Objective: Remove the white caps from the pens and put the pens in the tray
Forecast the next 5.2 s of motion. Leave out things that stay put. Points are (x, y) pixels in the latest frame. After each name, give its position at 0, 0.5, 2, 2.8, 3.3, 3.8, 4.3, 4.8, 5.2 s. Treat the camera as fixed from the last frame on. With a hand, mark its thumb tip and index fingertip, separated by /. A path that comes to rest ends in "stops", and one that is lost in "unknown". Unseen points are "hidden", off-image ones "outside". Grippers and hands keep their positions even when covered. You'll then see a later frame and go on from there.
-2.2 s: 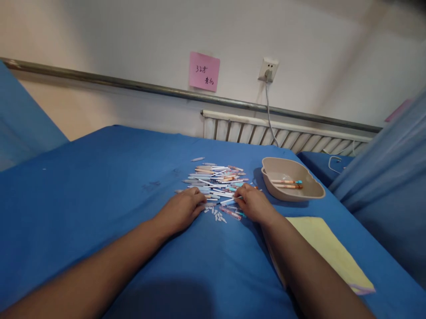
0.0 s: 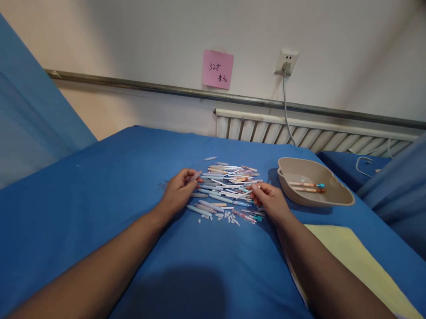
white pen refill: (245, 189) (244, 193) (237, 194) (230, 194) (230, 191) (230, 192) (229, 193) (231, 189) (234, 188)
left hand: (201, 178)/(200, 176) (204, 186)/(203, 187) (214, 197)/(218, 198) (214, 197)/(221, 195) (215, 191)/(215, 197) (212, 193)/(211, 196) (211, 192)/(210, 193) (204, 186)/(209, 186) (199, 187)/(207, 186)
right hand: (252, 186)/(248, 192) (253, 185)/(248, 190) (245, 188)/(242, 193) (238, 197)/(233, 194) (238, 196)/(234, 193) (238, 196)/(234, 193) (238, 195)/(234, 193) (238, 193)/(236, 191) (242, 192)/(239, 191)

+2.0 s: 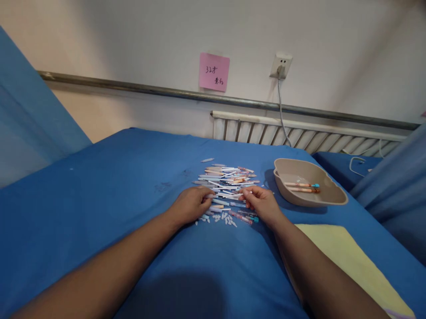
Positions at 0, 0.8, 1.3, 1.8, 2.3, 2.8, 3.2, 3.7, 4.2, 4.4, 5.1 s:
white pen refill: (234, 196) (227, 196) (227, 193) (227, 194) (226, 195) (229, 191) (232, 190) (234, 190) (235, 186) stops
left hand: (212, 199)/(216, 200) (212, 199)/(218, 197) (213, 193)/(213, 199) (210, 195)/(209, 198) (208, 194)/(207, 195) (201, 188)/(206, 188) (196, 189)/(205, 188) (208, 196)/(209, 200) (227, 196)/(222, 197) (227, 195)/(224, 198) (221, 184)/(219, 186)
right hand: (242, 190)/(239, 195) (236, 199)/(231, 196) (236, 198)/(231, 195) (236, 198)/(231, 195) (235, 197)/(231, 195) (236, 195)/(233, 193) (239, 194)/(237, 193) (241, 191)/(239, 191) (243, 188)/(241, 188) stops

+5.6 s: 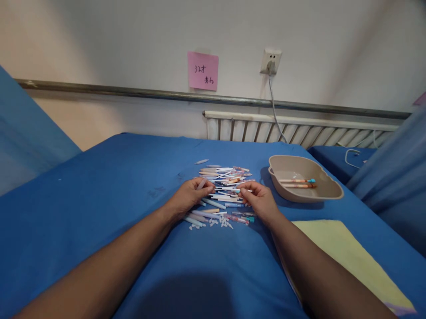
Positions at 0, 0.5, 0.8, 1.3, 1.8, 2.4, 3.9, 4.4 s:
white pen refill: (231, 189) (230, 189) (225, 192) (223, 198) (222, 192) (222, 196) (235, 213) (246, 215)
pale pink pen barrel: (202, 184) (202, 186) (207, 188) (209, 192) (209, 188) (211, 193) (219, 210) (232, 222)
left hand: (216, 188)/(213, 190) (218, 190)/(214, 192) (220, 192)/(217, 196) (224, 203)/(222, 201) (216, 189)/(220, 194) (217, 194)/(221, 196) (234, 216)/(236, 217) (240, 226)/(241, 228)
right hand: (240, 189)/(240, 190) (238, 190)/(237, 191) (233, 199)/(230, 197) (231, 208)/(218, 196) (233, 202)/(225, 194) (233, 202)/(226, 195) (243, 191)/(228, 196) (272, 172)/(241, 182)

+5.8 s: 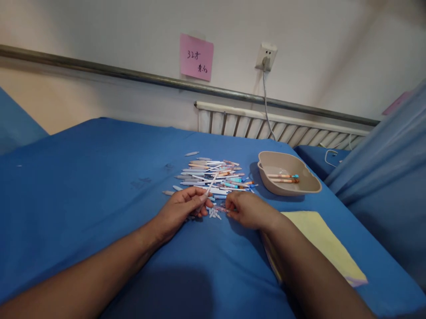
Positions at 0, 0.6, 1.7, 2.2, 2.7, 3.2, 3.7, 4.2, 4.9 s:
white pen refill: (212, 184) (210, 184) (214, 187) (214, 189) (216, 191) (217, 193) hidden hidden hidden
pink patterned pen top: (224, 210) (221, 207) (234, 177) (233, 178) (231, 184) (233, 190) (227, 195) stops
left hand: (209, 196)/(211, 198) (209, 196)/(210, 198) (207, 196)/(208, 196) (207, 198)/(208, 196) (209, 201)/(210, 197) (205, 201)/(206, 195) (208, 202)/(207, 199) (208, 202)/(206, 197) (202, 192)/(201, 195)
right hand: (230, 215)/(228, 211) (229, 209)/(229, 209) (240, 177)/(240, 180) (241, 179)/(242, 183) (238, 181)/(238, 185) (230, 189)/(231, 190) (222, 197)/(221, 196) stops

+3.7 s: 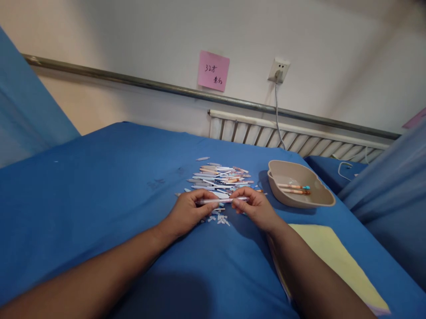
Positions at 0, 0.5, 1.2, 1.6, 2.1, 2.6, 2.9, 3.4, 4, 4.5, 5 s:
pale pink pen barrel: (211, 201) (212, 201) (216, 199) (214, 198) (214, 198) (213, 198) (216, 196) (212, 193) (220, 188) (295, 178) (296, 187)
pink patterned pen top: (238, 199) (237, 201) (235, 200) (235, 200) (235, 200) (235, 199) (237, 198) (234, 192) (235, 182) (310, 179) (305, 187)
left hand: (219, 205)/(218, 202) (220, 205)/(218, 200) (215, 194)/(213, 198) (218, 201)/(214, 199) (218, 204)/(217, 191) (218, 202)/(215, 199) (216, 199)/(216, 196) (215, 198)/(211, 192) (217, 195)/(215, 195) (294, 180)/(289, 180) (297, 184)/(291, 182)
right hand: (233, 201)/(232, 200) (233, 201)/(234, 204) (233, 199)/(234, 203) (232, 200)/(233, 204) (232, 200)/(233, 203) (232, 201)/(232, 202) (232, 201)/(233, 199) (234, 198)/(235, 193) (240, 183)/(236, 189) (231, 190)/(225, 186) (228, 195)/(223, 183)

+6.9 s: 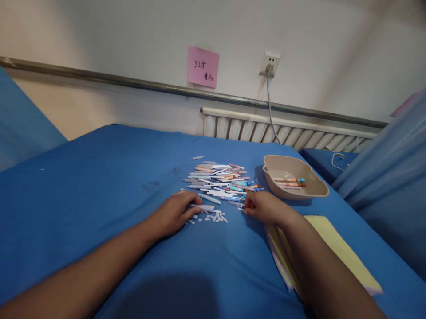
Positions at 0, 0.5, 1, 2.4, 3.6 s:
pale blue pen barrel: hidden (196, 188) (193, 186) (186, 194) (189, 199)
white pen refill: (205, 207) (205, 207) (205, 208) (225, 188) (221, 195)
left hand: (201, 209)/(202, 207) (196, 192)/(196, 189) (193, 187)/(195, 189) (194, 196)/(194, 193) (198, 201)/(198, 199)
right hand: (246, 211)/(248, 210) (221, 210)/(218, 210) (219, 213)/(217, 213) (238, 184)/(239, 187) (232, 188)/(233, 191)

